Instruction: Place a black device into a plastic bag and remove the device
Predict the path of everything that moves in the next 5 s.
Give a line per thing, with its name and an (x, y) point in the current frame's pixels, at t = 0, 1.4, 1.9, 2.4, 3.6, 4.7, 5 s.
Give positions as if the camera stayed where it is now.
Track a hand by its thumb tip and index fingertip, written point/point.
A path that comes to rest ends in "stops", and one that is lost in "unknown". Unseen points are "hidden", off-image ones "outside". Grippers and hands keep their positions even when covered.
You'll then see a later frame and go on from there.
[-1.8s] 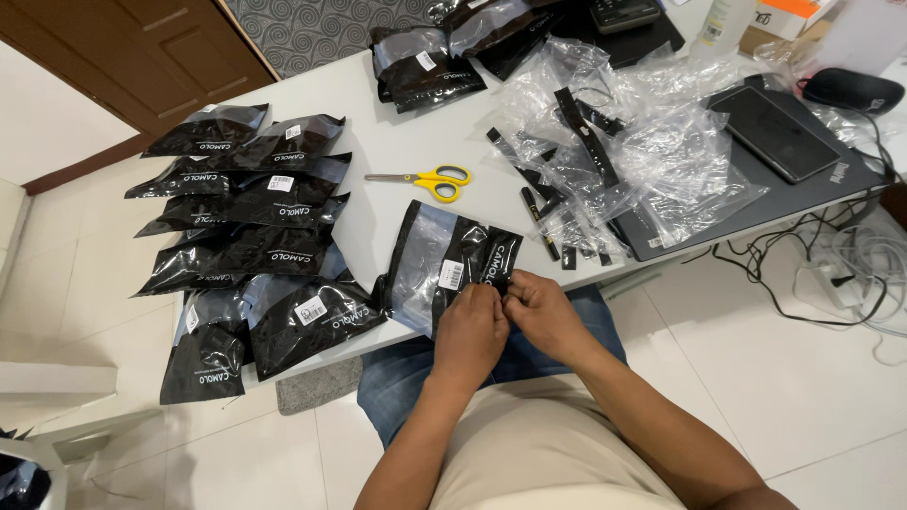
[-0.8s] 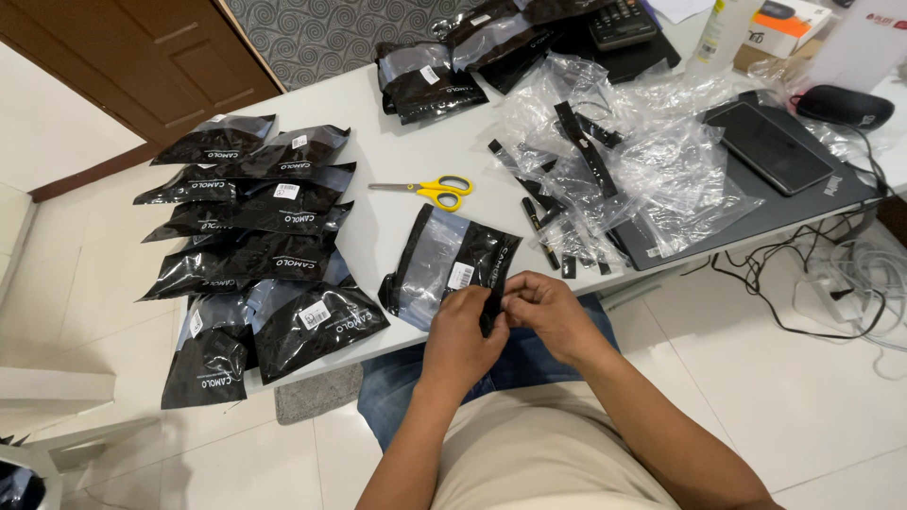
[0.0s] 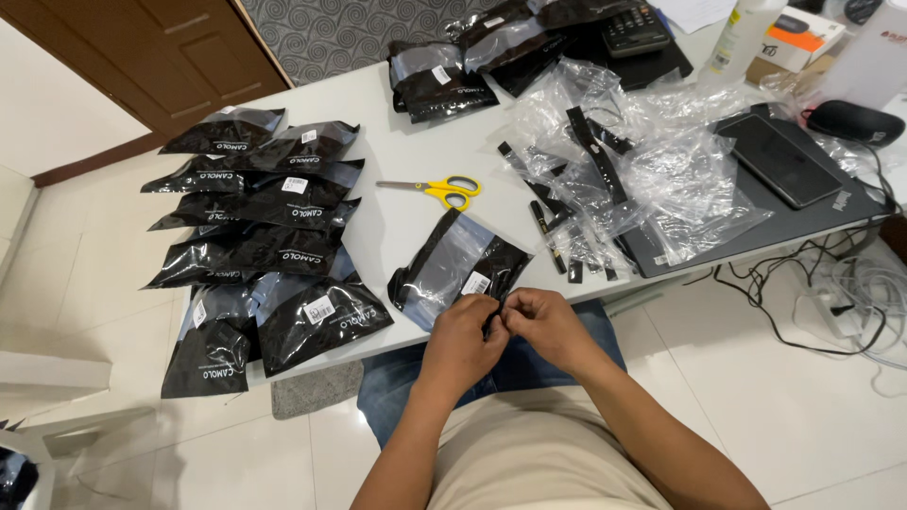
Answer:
black CAMOLO zip pouch: (459, 272) (463, 275) (460, 276) (456, 273) (467, 259) (482, 268) (498, 247)
left hand: (497, 318)/(501, 304) (497, 337)/(491, 328) (492, 323)/(497, 320) (496, 317)/(496, 327) (452, 271)/(448, 271) (539, 311)/(541, 320) (537, 305)/(540, 326)
right hand: (506, 314)/(500, 317) (502, 322)/(503, 326) (505, 320)/(507, 324) (504, 320)/(507, 325) (527, 287)/(540, 278) (555, 287)/(555, 289) (553, 300)/(554, 305)

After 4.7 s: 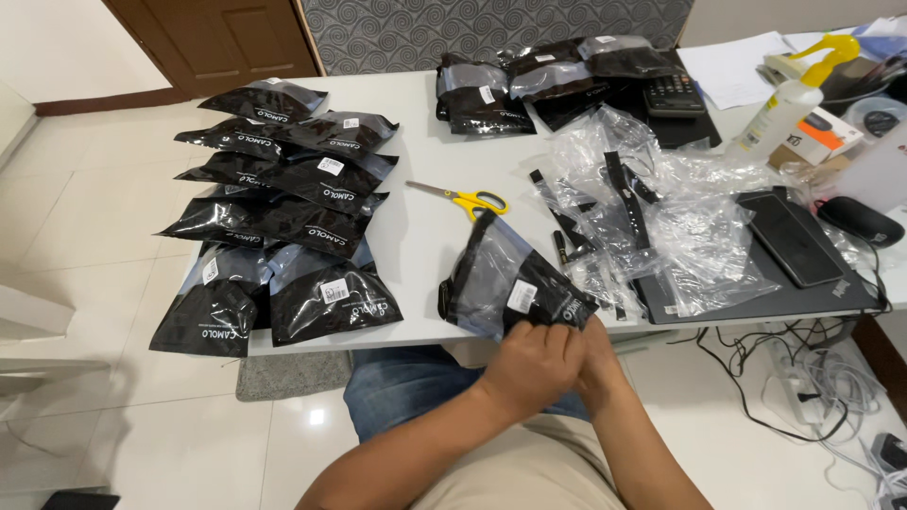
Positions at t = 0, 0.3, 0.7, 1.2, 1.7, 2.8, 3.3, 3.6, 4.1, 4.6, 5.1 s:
black CAMOLO zip pouch: (507, 283) (521, 267) (548, 274) (548, 266) (489, 275) (466, 300) stops
clear plastic bag: hidden hidden hidden hidden (647, 247) (501, 260) (489, 267) (488, 263) (486, 272) stops
black head-strap device mount: hidden hidden hidden hidden (634, 243) (489, 259) (479, 260) (477, 255) (472, 264) (480, 283) (481, 285)
left hand: (567, 333)/(567, 342) (571, 325)/(569, 347) (594, 364)/(589, 369) (485, 251)/(485, 251) (455, 295)/(409, 269) (464, 269)/(445, 241) (475, 287)/(450, 239) (462, 280)/(449, 234) (464, 272)/(454, 256) (470, 261)/(478, 267) (479, 273)/(485, 266)
right hand: (565, 318)/(566, 319) (555, 331)/(555, 336) (543, 267)/(524, 275) (555, 258)/(551, 246) (651, 248)/(653, 242) (500, 252)/(500, 237) (515, 231)/(510, 234) (515, 227)/(509, 223) (494, 248)/(505, 250) (479, 283)/(488, 285) (498, 270)/(491, 266)

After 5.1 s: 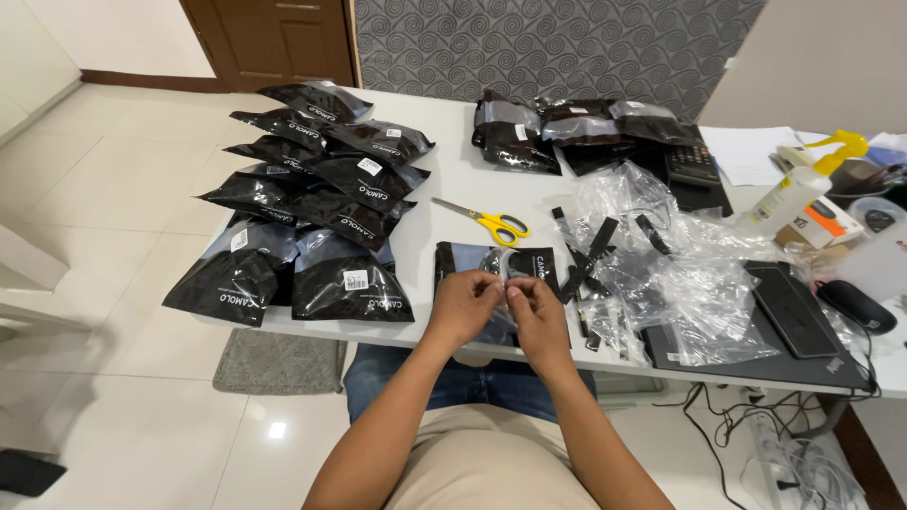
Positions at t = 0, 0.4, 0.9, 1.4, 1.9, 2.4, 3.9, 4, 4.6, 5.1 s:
clear plastic bag: (499, 290) (503, 290) (500, 290) (506, 286) (509, 278) (504, 293) (481, 273) (465, 260) (484, 260) (503, 273)
black head-strap device mount: (496, 300) (502, 300) (497, 299) (504, 293) (504, 296) (503, 300) (471, 272) (458, 259) (492, 274) (501, 287)
small clear packet with black part: hidden hidden hidden hidden hidden hidden hidden (509, 297) (547, 284) (549, 284)
left hand: (498, 287)/(504, 283) (506, 298)/(511, 298) (505, 303)/(505, 305) (495, 296)/(498, 300) (497, 291)/(493, 297) (475, 272)/(472, 274) (451, 246)/(456, 246) (448, 233)/(438, 234) (474, 220)/(472, 215) (491, 223)/(503, 235)
right hand: (514, 288)/(508, 284) (511, 288)/(505, 290) (510, 293)/(506, 299) (509, 290)/(507, 297) (510, 287)/(510, 295) (534, 289)/(531, 286) (501, 284)/(497, 274) (497, 295)/(503, 273) (551, 291)/(554, 277) (511, 269)/(525, 247)

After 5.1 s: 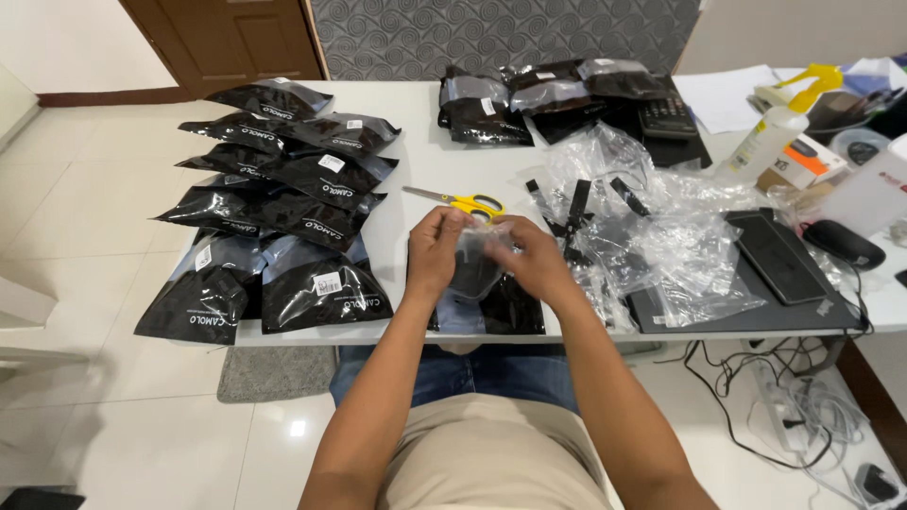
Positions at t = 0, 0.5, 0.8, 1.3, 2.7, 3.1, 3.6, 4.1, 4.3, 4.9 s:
clear plastic bag: (475, 258) (498, 222) (589, 214) (639, 237) hidden hidden hidden hidden hidden hidden
black head-strap device mount: (473, 272) (471, 263) (485, 268) (462, 269) (478, 265) (460, 263) (471, 241) (467, 249) (471, 245) (490, 283)
left hand: (453, 208)/(469, 219) (489, 268)/(461, 230) (492, 275)/(480, 251) (462, 257)/(464, 248) (476, 275)/(466, 259) (430, 238)/(437, 254) (460, 256)/(440, 220) (454, 224)/(447, 211) (415, 223)/(420, 219) (462, 253)/(498, 254)
right hand: (482, 253)/(494, 228) (525, 189)/(529, 197) (613, 196)/(624, 193) (642, 221)/(680, 205) (487, 237)/(479, 212) (473, 237)/(462, 209) (488, 207)/(472, 192) (466, 285)/(476, 239) (507, 266)/(506, 251) (541, 268)/(534, 256)

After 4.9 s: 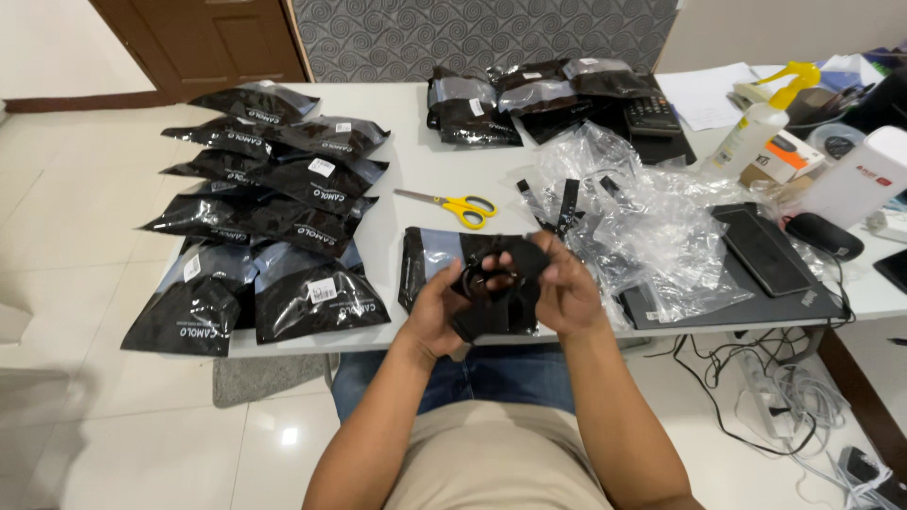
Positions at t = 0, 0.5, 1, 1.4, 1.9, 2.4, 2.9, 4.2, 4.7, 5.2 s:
black head-strap device mount: (493, 288) (476, 234) (490, 214) (498, 209) (521, 268) (523, 271) (508, 276) (497, 282) (486, 264) (461, 275)
left hand: (463, 257)/(498, 257) (478, 219)/(472, 213) (503, 226)/(471, 181) (510, 224)/(495, 176) (518, 278)/(520, 225) (543, 306)/(533, 222) (510, 289)/(504, 242) (448, 234)/(474, 236) (506, 265)/(495, 236) (434, 210)/(442, 224)
right hand: (545, 271)/(537, 259) (506, 251)/(503, 226) (491, 188)/(481, 185) (523, 198)/(515, 191) (536, 257)/(540, 272) (519, 260)/(511, 241) (518, 264)/(512, 247) (532, 257)/(524, 258) (513, 245)/(507, 252) (504, 331)/(493, 339)

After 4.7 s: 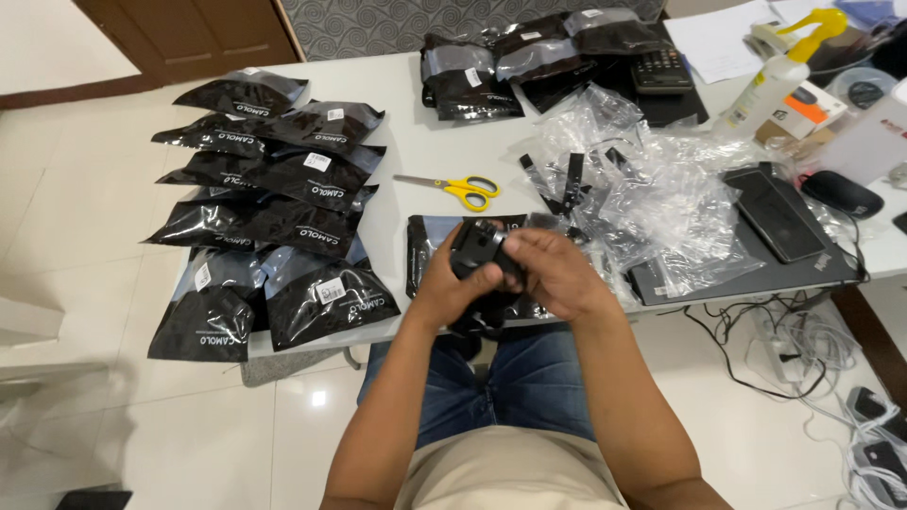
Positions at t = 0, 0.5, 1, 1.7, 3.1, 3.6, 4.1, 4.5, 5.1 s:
black head-strap device mount: (485, 266) (459, 286) (585, 288) (543, 276) (498, 243) (482, 250) (481, 250) (505, 242) (461, 257)
left hand: (504, 271)/(492, 237) (428, 221)/(437, 233) (504, 273)/(515, 236) (507, 293)/(501, 240) (473, 236)/(470, 203) (492, 204)/(488, 197) (503, 209)/(493, 198) (498, 259)/(486, 194) (464, 263)/(469, 223)
right hand: (510, 245)/(505, 252) (504, 342)/(495, 346) (650, 264)/(616, 282) (639, 258)/(620, 278) (518, 207)/(515, 214) (498, 236)/(498, 251) (520, 237)/(492, 219) (519, 211)/(507, 205) (475, 266)/(471, 222)

